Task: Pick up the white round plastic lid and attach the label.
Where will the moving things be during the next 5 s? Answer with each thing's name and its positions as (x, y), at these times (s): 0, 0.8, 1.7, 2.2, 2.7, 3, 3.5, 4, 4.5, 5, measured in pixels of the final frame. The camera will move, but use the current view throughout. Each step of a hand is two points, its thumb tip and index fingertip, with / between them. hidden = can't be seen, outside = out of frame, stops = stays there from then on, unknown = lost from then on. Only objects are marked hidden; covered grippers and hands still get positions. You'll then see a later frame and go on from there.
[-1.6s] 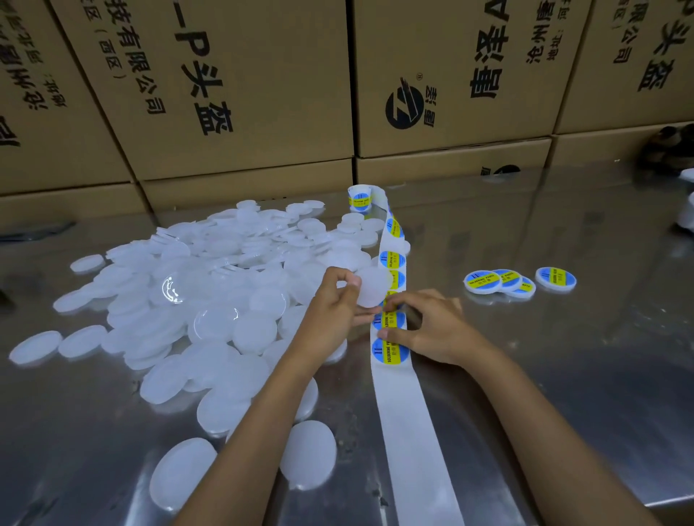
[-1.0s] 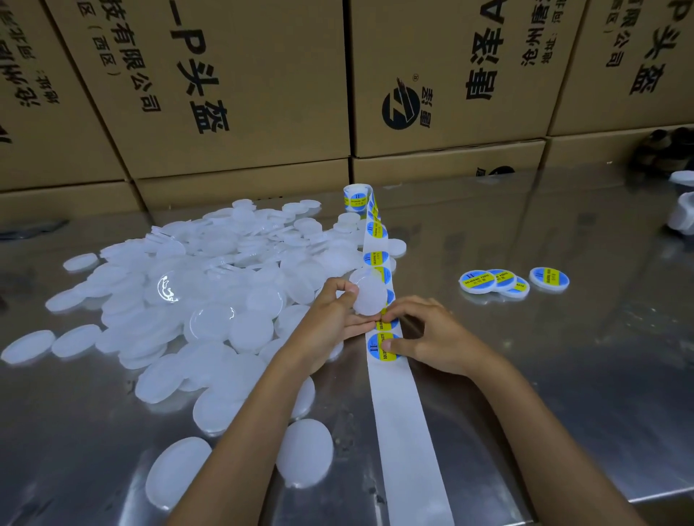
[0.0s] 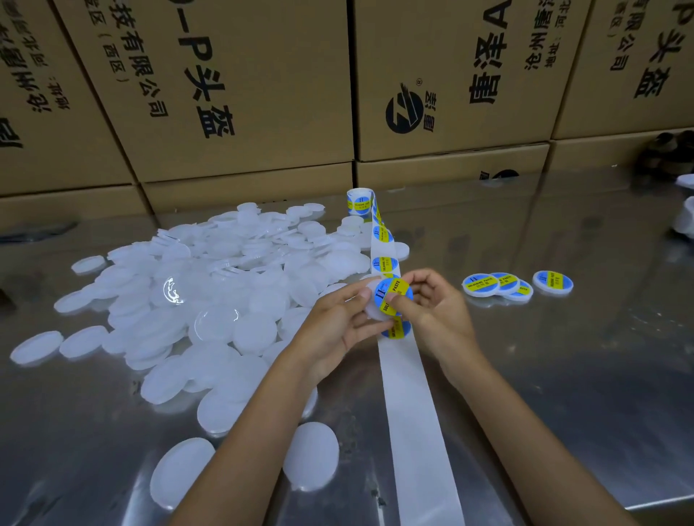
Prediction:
white round plastic lid: (383, 298) (384, 295) (381, 302) (381, 306) (378, 310) (374, 310) (392, 302) (490, 286) (461, 292) (461, 292)
white round plastic lid: (311, 456) (311, 456) (311, 456) (311, 456) (311, 456) (311, 456) (311, 456) (311, 456) (311, 456) (358, 398)
round blue and yellow label: (393, 295) (384, 294) (381, 300) (381, 305) (378, 310) (374, 310) (392, 302) (490, 284) (461, 290) (461, 290)
left hand: (368, 291)/(386, 282) (369, 294)/(388, 276) (382, 296)/(374, 286) (372, 283)/(368, 292) (379, 307)/(381, 287) (375, 294)/(372, 292) (384, 315)/(387, 282) (358, 293)/(368, 270) (329, 418)/(358, 375) (361, 398)/(359, 379)
right hand: (387, 296)/(399, 284) (377, 297)/(408, 271) (384, 295)/(390, 293) (382, 296)/(394, 302) (401, 297)/(389, 302) (361, 319)/(379, 303) (398, 292)/(391, 288) (502, 294)/(510, 284) (495, 290)/(504, 283) (448, 298)/(439, 292)

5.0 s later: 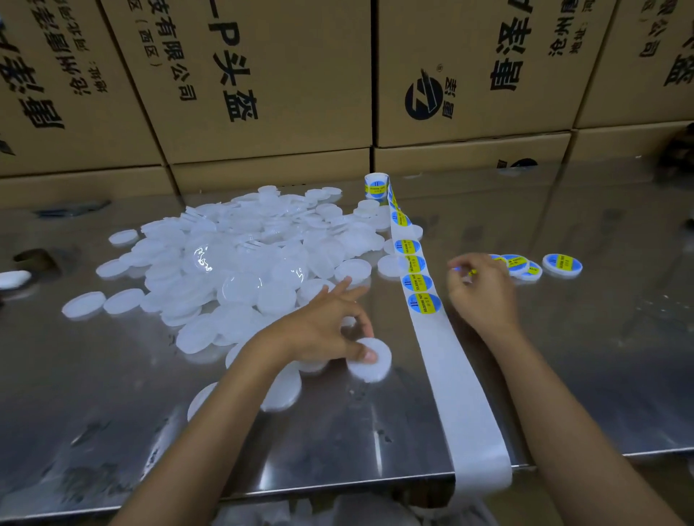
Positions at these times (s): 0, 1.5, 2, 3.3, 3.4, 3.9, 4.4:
white round plastic lid: (370, 359) (393, 266) (410, 270) (418, 269) (419, 270) (402, 269) (408, 280)
round blue and yellow label: (424, 303) (431, 259) (416, 266) (418, 268) (419, 270) (403, 269) (408, 280)
left hand: (372, 357)/(371, 341) (391, 262)/(398, 256) (395, 264)/(417, 263) (422, 278)/(427, 271) (423, 280)/(422, 265) (400, 254)/(387, 277) (404, 264)/(415, 279)
right hand: (458, 274)/(450, 268) (431, 264)/(436, 253) (408, 273)/(419, 257) (431, 252)/(424, 262) (435, 252)/(426, 265) (396, 271)/(401, 261) (422, 264)/(407, 265)

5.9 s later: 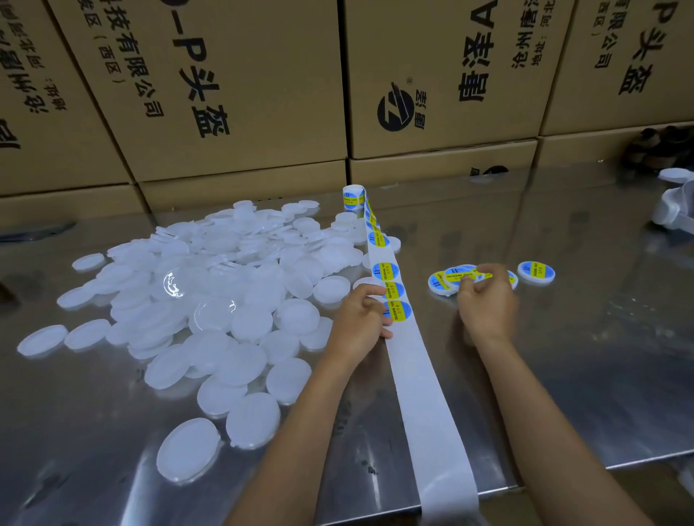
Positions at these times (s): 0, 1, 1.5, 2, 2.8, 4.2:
white round plastic lid: (189, 449) (194, 416) (350, 285) (368, 281) (368, 284) (391, 284)
round blue and yellow label: (397, 310) (397, 310) (397, 310) (388, 313) (404, 280) (392, 282)
left hand: (371, 303)/(385, 293) (197, 453)/(187, 421) (335, 291)/(362, 285) (364, 287)/(371, 258) (363, 289)/(367, 274) (376, 283)/(391, 273)
right hand: (470, 281)/(476, 271) (464, 281)/(458, 280) (412, 296)/(407, 292) (392, 314)/(391, 284) (407, 282)/(415, 275) (385, 287)/(402, 264)

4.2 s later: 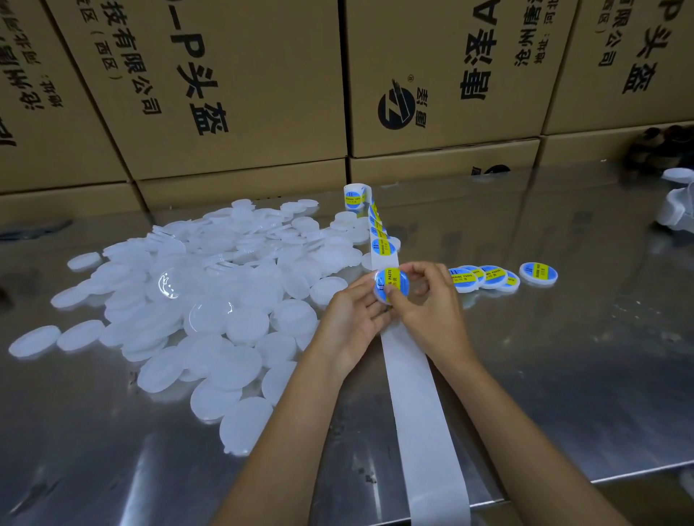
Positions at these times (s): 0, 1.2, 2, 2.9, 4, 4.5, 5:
white round plastic lid: (390, 285) (390, 283) (382, 287) (412, 269) (470, 267) stops
round blue and yellow label: (391, 283) (391, 281) (382, 287) (412, 269) (470, 264) stops
round blue and yellow label: (388, 305) (388, 305) (388, 305) (388, 305) (388, 305) (393, 330) (390, 329)
left hand: (375, 284)/(391, 274) (384, 285)/(378, 271) (378, 278)/(374, 274) (358, 273)/(363, 259) (342, 270)/(345, 275) (355, 285)/(356, 279) (359, 287)/(360, 281)
right hand: (385, 288)/(402, 265) (381, 285)/(385, 256) (384, 282)/(381, 271) (419, 268)/(419, 299) (399, 307)/(391, 296) (392, 320)/(386, 296) (389, 325)/(387, 318)

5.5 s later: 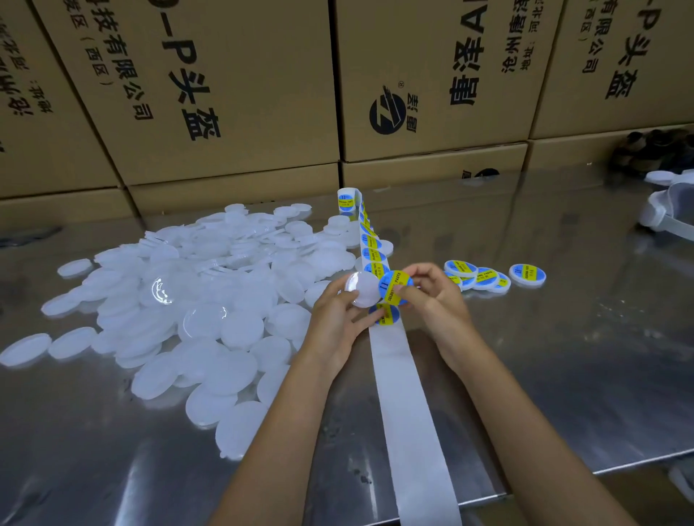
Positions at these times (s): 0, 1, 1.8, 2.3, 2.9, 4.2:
white round plastic lid: (362, 290) (387, 289) (392, 291) (373, 283) (381, 291) (370, 292)
round blue and yellow label: (396, 287) (389, 287) (393, 291) (373, 282) (381, 290) (370, 292)
left hand: (357, 295)/(364, 278) (369, 289)/(382, 272) (387, 292)/(387, 277) (371, 286)/(359, 276) (387, 307)/(379, 273) (368, 283)/(352, 288)
right hand: (396, 289)/(402, 278) (383, 293)/(400, 268) (409, 275)/(416, 296) (377, 290)/(378, 267) (386, 290)/(383, 277) (375, 288)/(382, 305)

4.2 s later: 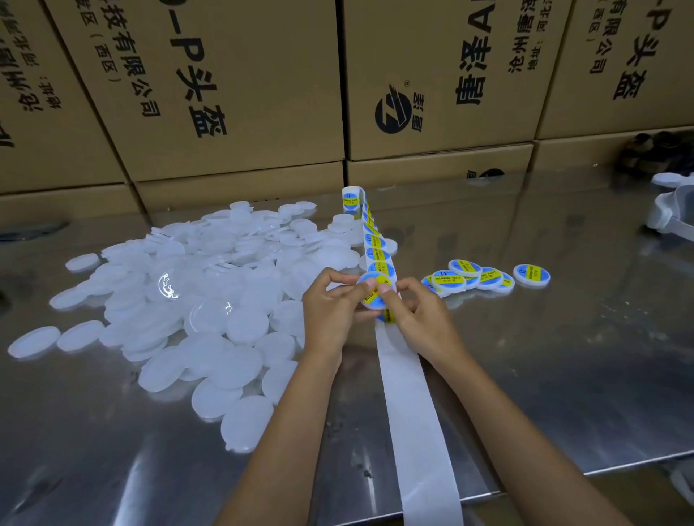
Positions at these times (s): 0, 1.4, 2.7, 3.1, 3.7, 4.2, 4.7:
white round plastic lid: (375, 290) (460, 278) stops
white round plastic lid: hidden hidden (351, 272) (364, 279) (366, 285) (365, 285) (377, 294)
white strip roll of labels: (398, 362) (398, 362) (407, 364) (388, 368) (403, 371) (393, 372) (380, 364)
round blue and yellow label: (375, 290) (460, 276) stops
round blue and yellow label: (387, 314) (387, 314) (389, 320) (381, 326) (386, 328) (386, 328) (395, 292)
left hand: (373, 281)/(357, 286) (301, 284)/(304, 271) (350, 279)/(356, 278) (363, 283)/(370, 278) (363, 288)/(371, 286) (361, 288)/(367, 284) (373, 293)/(378, 271)
right hand: (380, 286)/(386, 303) (418, 292)/(402, 293) (400, 317)/(388, 292) (388, 319)/(384, 311) (385, 319)/(383, 308) (388, 320)/(385, 317) (391, 295)/(402, 283)

